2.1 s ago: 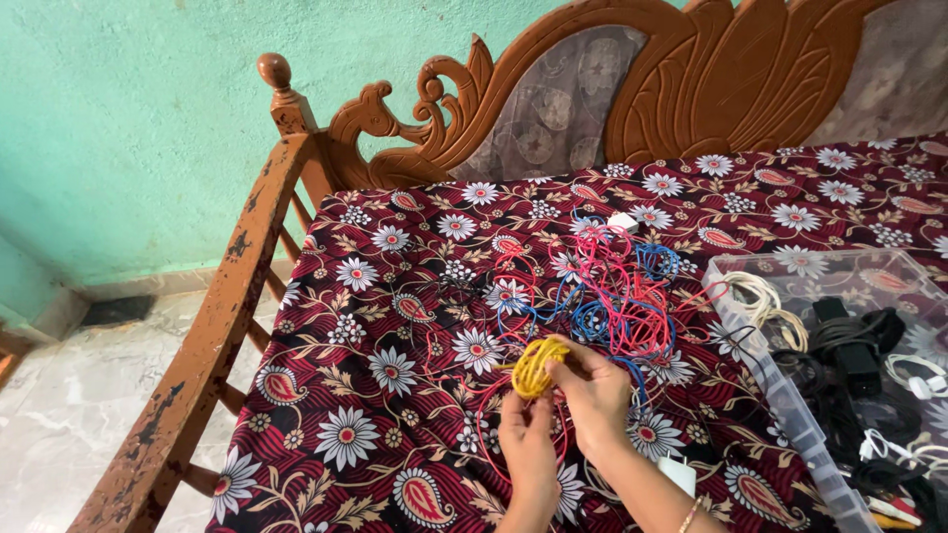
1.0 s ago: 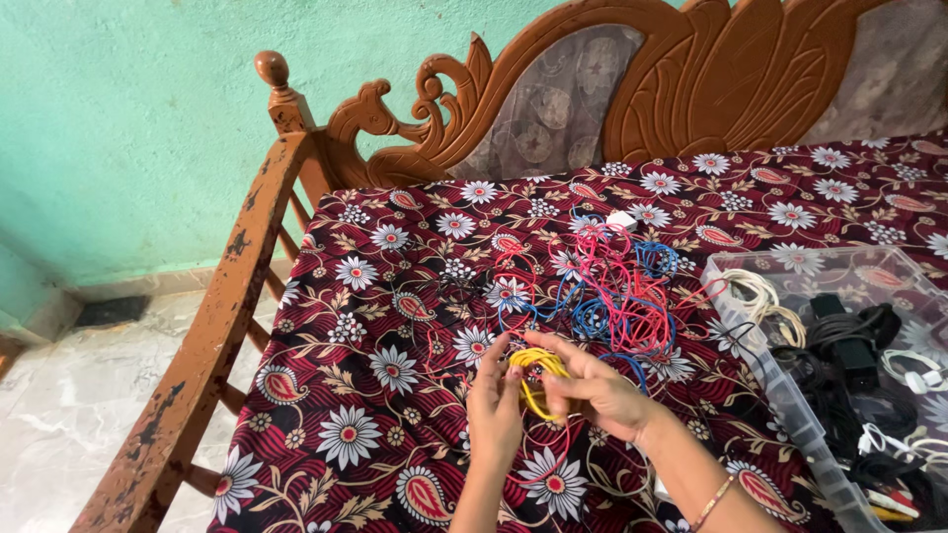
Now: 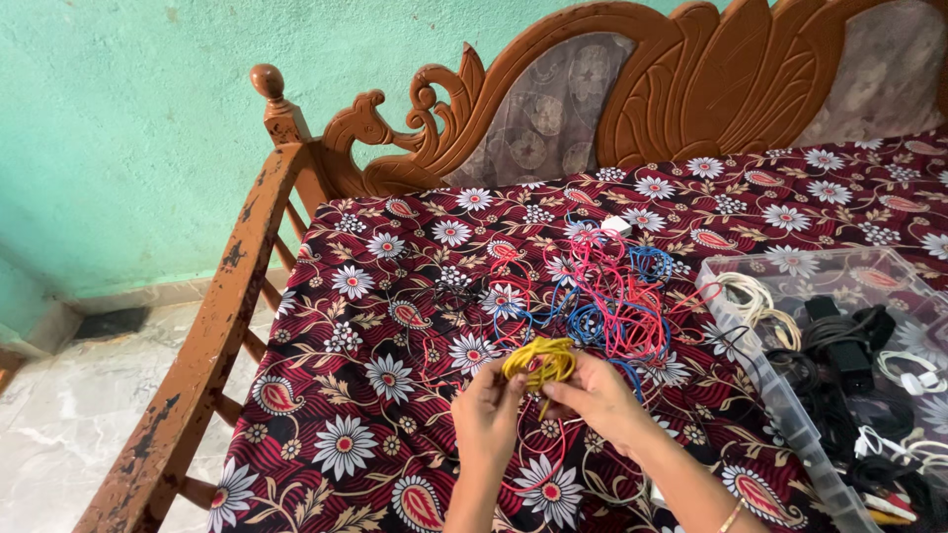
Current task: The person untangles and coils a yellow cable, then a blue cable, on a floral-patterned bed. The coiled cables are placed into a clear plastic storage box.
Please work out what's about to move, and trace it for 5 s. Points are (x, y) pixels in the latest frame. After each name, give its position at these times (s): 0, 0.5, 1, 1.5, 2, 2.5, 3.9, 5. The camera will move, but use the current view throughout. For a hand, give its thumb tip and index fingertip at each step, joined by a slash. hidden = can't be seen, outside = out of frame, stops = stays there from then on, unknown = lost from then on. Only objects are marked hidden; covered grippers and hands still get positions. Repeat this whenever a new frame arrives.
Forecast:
yellow cable: (541, 363) (555, 360) (556, 340) (647, 334) (672, 363) (896, 392) stops
long blue cable: (585, 323) (585, 323) (585, 323) (585, 323) (585, 323) (585, 323) (546, 366) (344, 404)
tangled red-pink cable: (622, 301) (622, 301) (622, 301) (622, 301) (622, 301) (622, 301) (622, 301) (605, 291)
left hand: (517, 379)/(514, 367) (524, 385)/(530, 376) (498, 377)/(496, 361) (606, 407)/(581, 370) (655, 439)/(612, 390) (545, 411)/(532, 359) (541, 384)/(523, 357) (340, 369)/(357, 355)
right hand: (544, 384)/(534, 361) (564, 366)/(555, 357) (520, 359)/(515, 345) (649, 348)/(664, 331) (674, 373)/(686, 362) (601, 373)/(592, 361) (594, 355)/(578, 357) (670, 304)/(662, 262)

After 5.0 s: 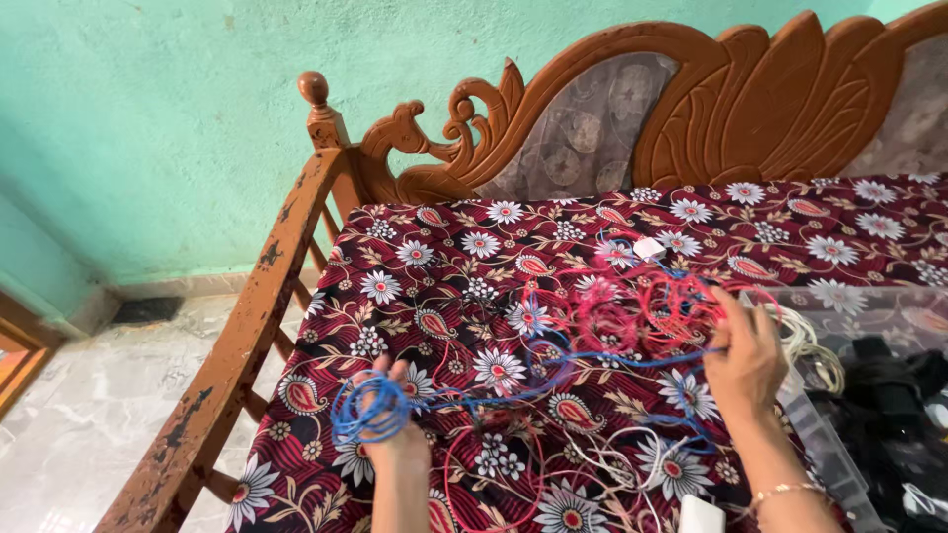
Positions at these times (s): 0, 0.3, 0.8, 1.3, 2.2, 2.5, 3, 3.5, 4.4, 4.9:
long blue cable: (372, 409) (488, 399) (603, 359) (937, 316) (744, 313) (656, 341) (575, 346) (511, 348) (533, 320) (639, 345)
tangled red-pink cable: (647, 314) (649, 354) stops
left hand: (371, 373)/(387, 359) (477, 369)/(500, 355) (579, 402)/(565, 362) (438, 402)/(418, 360) (498, 373)/(510, 361) (604, 420)/(590, 388) (525, 369)/(541, 372) (333, 383)/(343, 376) (584, 397)/(576, 356) (548, 386)/(549, 365)
right hand: (713, 331)/(707, 287) (607, 408)/(624, 315) (593, 383)/(602, 342) (905, 320)/(897, 303) (752, 322)/(726, 309) (679, 351)/(637, 355) (654, 361)/(629, 345) (723, 342)/(713, 315) (639, 338)/(622, 340) (799, 323)/(799, 309)

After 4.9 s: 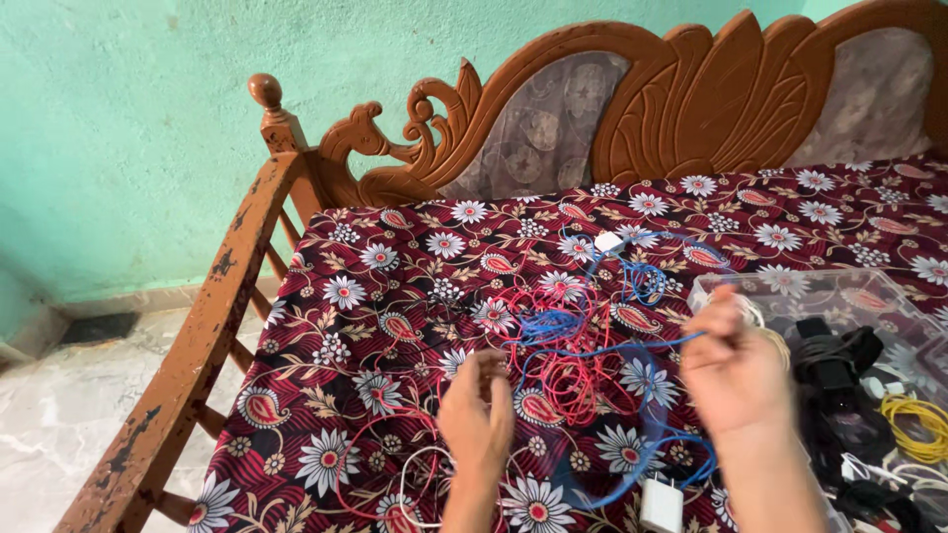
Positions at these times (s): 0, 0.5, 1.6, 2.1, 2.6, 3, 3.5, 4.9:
long blue cable: (570, 333) (539, 329) (527, 336) (624, 284) (737, 311) (615, 350) (521, 383) (508, 386)
left hand: (503, 378)/(505, 357) (495, 398)/(479, 351) (492, 423)/(511, 408) (519, 430)/(548, 421) (538, 510)/(545, 463) (525, 398)/(556, 382) (521, 383)/(519, 361) (487, 379)/(478, 347)
right hand: (732, 304)/(732, 291) (669, 313)/(655, 312) (517, 357)/(527, 323) (635, 289)/(639, 287) (763, 297)/(746, 300) (641, 327)/(618, 330) (553, 405)/(537, 387) (533, 398)/(522, 351)

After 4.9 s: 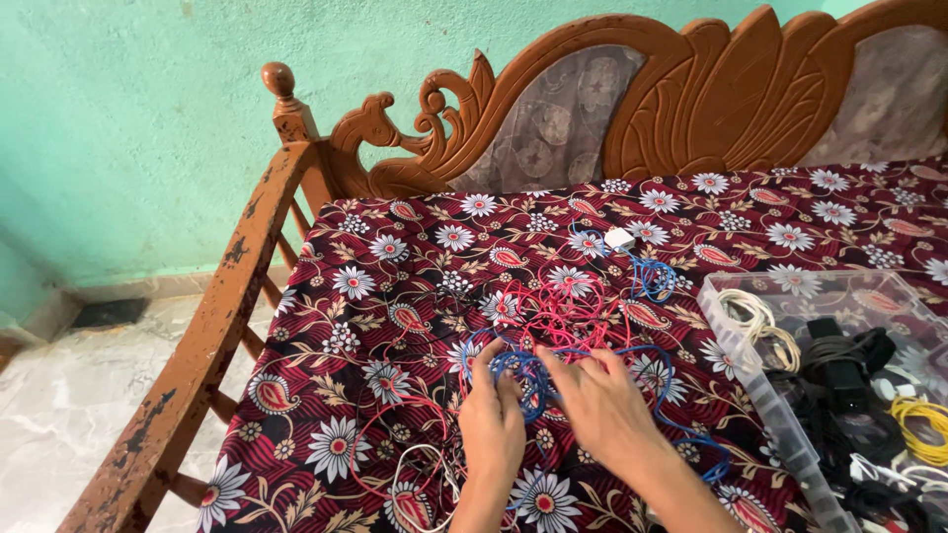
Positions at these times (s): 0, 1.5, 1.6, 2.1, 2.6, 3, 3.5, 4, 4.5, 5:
long blue cable: (521, 382) (548, 358) (577, 351) (580, 358) (605, 346) (617, 387) (635, 392) (698, 360) (638, 348) (572, 376)
left hand: (501, 374)/(491, 343) (456, 353)/(452, 330) (457, 351)/(452, 332) (475, 358)/(475, 330) (541, 387)/(516, 330) (515, 370)/(515, 336) (524, 372)/(529, 368) (563, 377)/(555, 374) (525, 376)/(534, 385) (557, 385)/(549, 381)
right hand: (546, 394)/(536, 348) (650, 322)/(644, 321) (709, 301)/(692, 310) (673, 337)/(706, 281) (658, 381)/(666, 338) (638, 368)/(601, 346) (654, 377)/(662, 299) (612, 431)/(575, 345) (749, 284)/(722, 296) (577, 380)/(564, 370)

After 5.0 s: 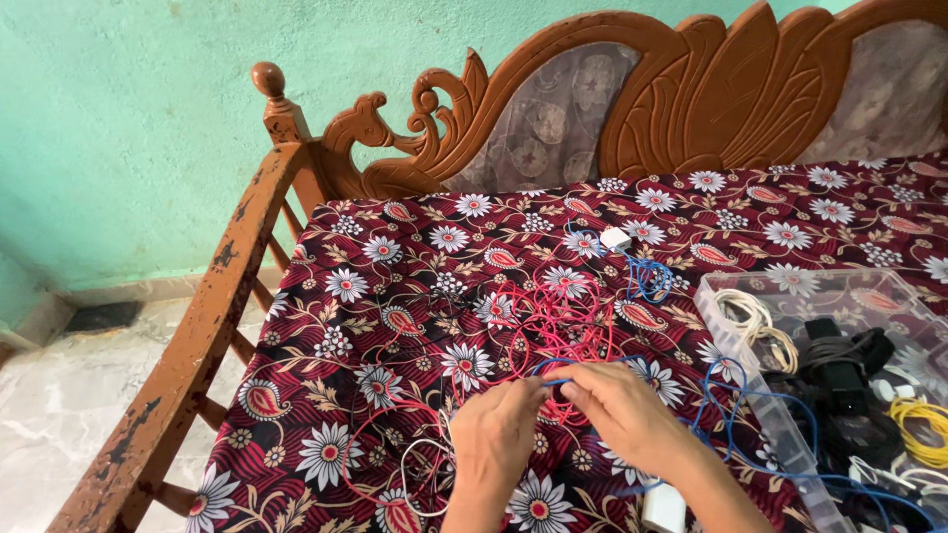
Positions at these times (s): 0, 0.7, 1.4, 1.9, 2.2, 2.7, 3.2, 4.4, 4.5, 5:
long blue cable: (560, 381) (593, 371) (529, 375) (531, 391) (579, 393) (482, 395) (475, 378) (494, 381) (539, 405) (540, 395)
left hand: (545, 390)/(536, 386) (567, 411)/(575, 406) (487, 389)/(502, 353) (482, 383)/(493, 347) (557, 423)/(578, 417) (445, 374)/(474, 348) (489, 381)/(488, 340) (505, 401)/(511, 405) (542, 429)/(550, 438) (535, 409)/(533, 432)
right hand: (565, 385)/(552, 374) (635, 314)/(632, 305) (535, 398)/(529, 377) (566, 412)/(570, 402) (627, 371)/(627, 346) (507, 435)/(522, 428) (549, 429)/(573, 420) (597, 400)/(586, 389) (648, 355)/(632, 345) (693, 431)/(672, 383)

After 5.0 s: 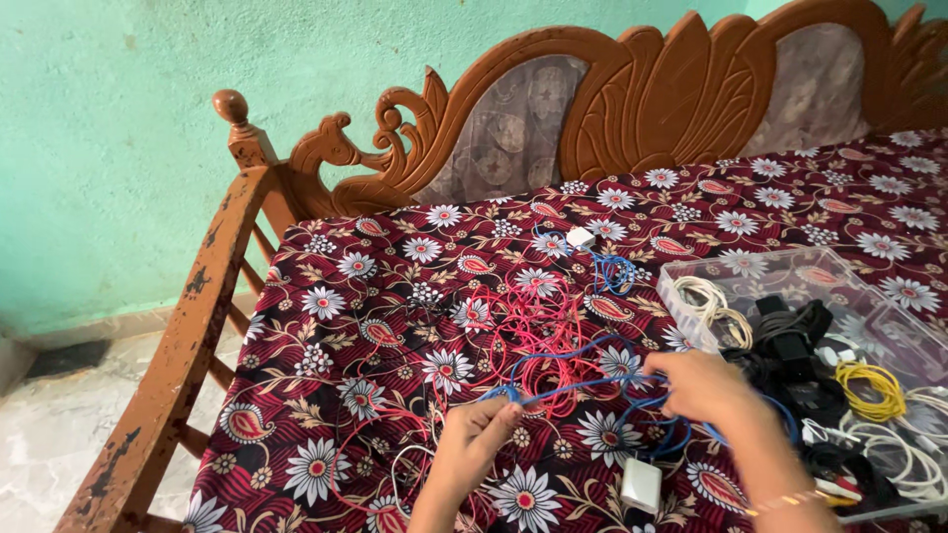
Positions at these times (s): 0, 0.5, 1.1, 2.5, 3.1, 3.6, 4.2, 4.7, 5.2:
long blue cable: (518, 395) (506, 376) (494, 398) (358, 384) (459, 370) (407, 361) (379, 371) (444, 372) (476, 307)
left hand: (514, 408)/(514, 431) (502, 399)/(520, 387) (463, 416)/(506, 396) (301, 389)/(321, 374) (439, 387)/(470, 384) (383, 372)/(412, 361) (350, 371)/(374, 366) (443, 392)/(458, 355) (362, 320)/(386, 326)
right hand: (665, 417)/(642, 373) (603, 294)/(651, 224) (517, 385)/(509, 367) (718, 291)/(706, 292) (564, 325)/(555, 279) (555, 403)/(534, 350) (628, 305)/(624, 299) (552, 342)/(540, 339) (596, 326)/(593, 313)

